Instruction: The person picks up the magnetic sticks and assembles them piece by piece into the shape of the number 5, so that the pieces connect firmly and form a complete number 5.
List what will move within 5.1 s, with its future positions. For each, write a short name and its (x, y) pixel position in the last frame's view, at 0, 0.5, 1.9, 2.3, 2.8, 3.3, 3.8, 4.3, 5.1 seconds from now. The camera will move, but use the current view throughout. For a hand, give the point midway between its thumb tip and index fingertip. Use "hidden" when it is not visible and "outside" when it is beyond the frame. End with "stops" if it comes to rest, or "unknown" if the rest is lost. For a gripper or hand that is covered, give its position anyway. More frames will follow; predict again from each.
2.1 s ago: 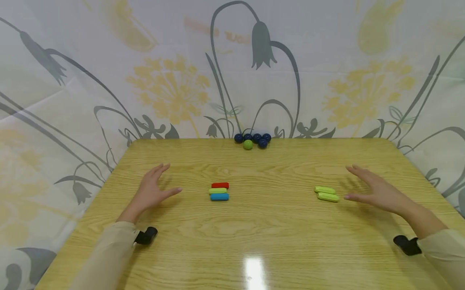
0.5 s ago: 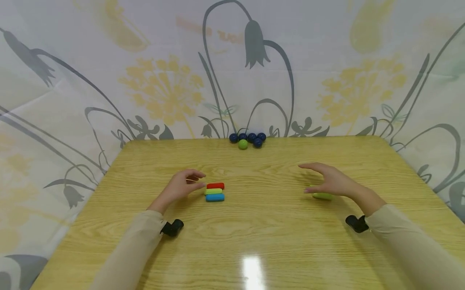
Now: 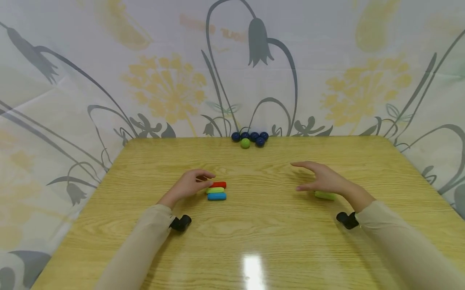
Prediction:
red magnetic stick: (218, 184) (218, 184) (229, 179) (242, 183) (256, 191) (263, 200) stops
dark blue magnetic ball: (260, 142) (260, 142) (260, 142) (260, 142) (260, 142) (260, 142) (260, 142) (259, 145) (261, 162)
left hand: (216, 180) (219, 181) (232, 177) (244, 182) (258, 191) (266, 198) stops
right hand: (294, 176) (288, 172) (275, 155) (272, 153) (269, 151) (267, 150) (265, 147) (265, 147) (260, 162)

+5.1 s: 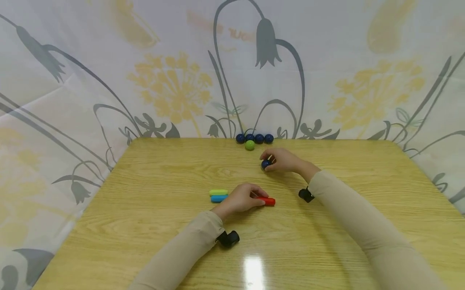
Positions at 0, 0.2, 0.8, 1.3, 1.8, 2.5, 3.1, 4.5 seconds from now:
red magnetic stick: (266, 201) (265, 200) (261, 192) (262, 188) (262, 188) (265, 191) stops
dark blue magnetic ball: (266, 164) (269, 169) (273, 180) (276, 189) (277, 189) stops
left hand: (269, 199) (268, 198) (263, 189) (264, 186) (264, 185) (256, 170) (252, 155) (256, 145)
right hand: (265, 164) (267, 169) (271, 180) (275, 189) (276, 190) stops

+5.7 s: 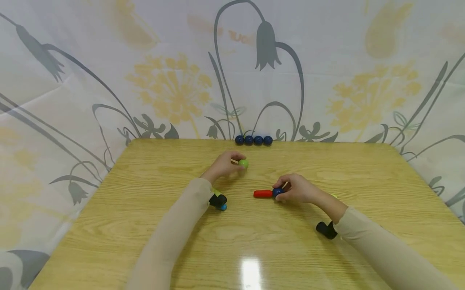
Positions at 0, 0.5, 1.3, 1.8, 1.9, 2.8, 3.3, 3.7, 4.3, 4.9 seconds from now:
green magnetic ball: (243, 164) (242, 175) (249, 190) stops
lime green magnetic stick: (217, 193) (216, 193) hidden hidden hidden (214, 189) (220, 187) (230, 194) (241, 200) (249, 204)
left hand: (248, 163) (246, 174) (252, 189) (240, 186) (237, 186) (220, 188) (224, 186) (234, 190) (245, 197) (252, 200)

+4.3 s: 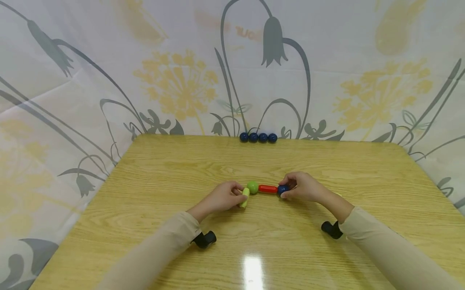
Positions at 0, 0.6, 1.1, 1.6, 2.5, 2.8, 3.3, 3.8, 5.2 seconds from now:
dark blue magnetic ball: (283, 190) (283, 190) (283, 190) (283, 189) (283, 190) (283, 190) (283, 190) (283, 190) (282, 180)
lime green magnetic stick: (245, 197) (252, 201) (252, 200) (252, 201) (252, 201) (252, 201) (252, 201) (251, 201) (254, 195)
dark blue magnetic ball: (272, 138) (272, 138) (272, 138) (272, 138) (272, 138) (272, 138) (272, 138) (280, 152) (277, 196)
left hand: (249, 194) (256, 198) (256, 188) (256, 187) (256, 188) (256, 187) (255, 188) (255, 188) (257, 182)
right hand: (282, 191) (282, 191) (282, 191) (282, 190) (280, 159) (278, 150) (275, 142) (278, 153) (276, 198)

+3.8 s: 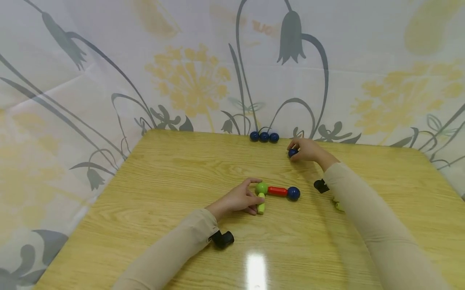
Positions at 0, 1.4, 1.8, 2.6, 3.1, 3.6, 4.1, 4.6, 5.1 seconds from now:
dark blue magnetic ball: (293, 193) (293, 183) stops
dark blue magnetic ball: (293, 153) (289, 200) (276, 210) (264, 211) stops
lime green magnetic stick: (340, 206) (340, 206) (340, 206) (340, 206) (340, 206) (340, 206) (340, 206) (340, 206) (352, 214)
right hand: (289, 154) (287, 202) (277, 212) (272, 211) (294, 208) (310, 209) (327, 210) (340, 211) (345, 213)

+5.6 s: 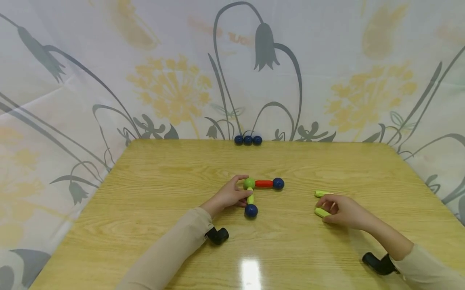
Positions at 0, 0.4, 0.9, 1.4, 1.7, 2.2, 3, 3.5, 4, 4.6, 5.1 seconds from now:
lime green magnetic stick: (325, 214) (315, 214) (301, 214) (287, 215) (282, 215) (273, 213) (267, 212) stops
right hand: (320, 214) (311, 213) (297, 213) (284, 214) (279, 214) (270, 212) (266, 211) (270, 198) (271, 188) (271, 176) (270, 165)

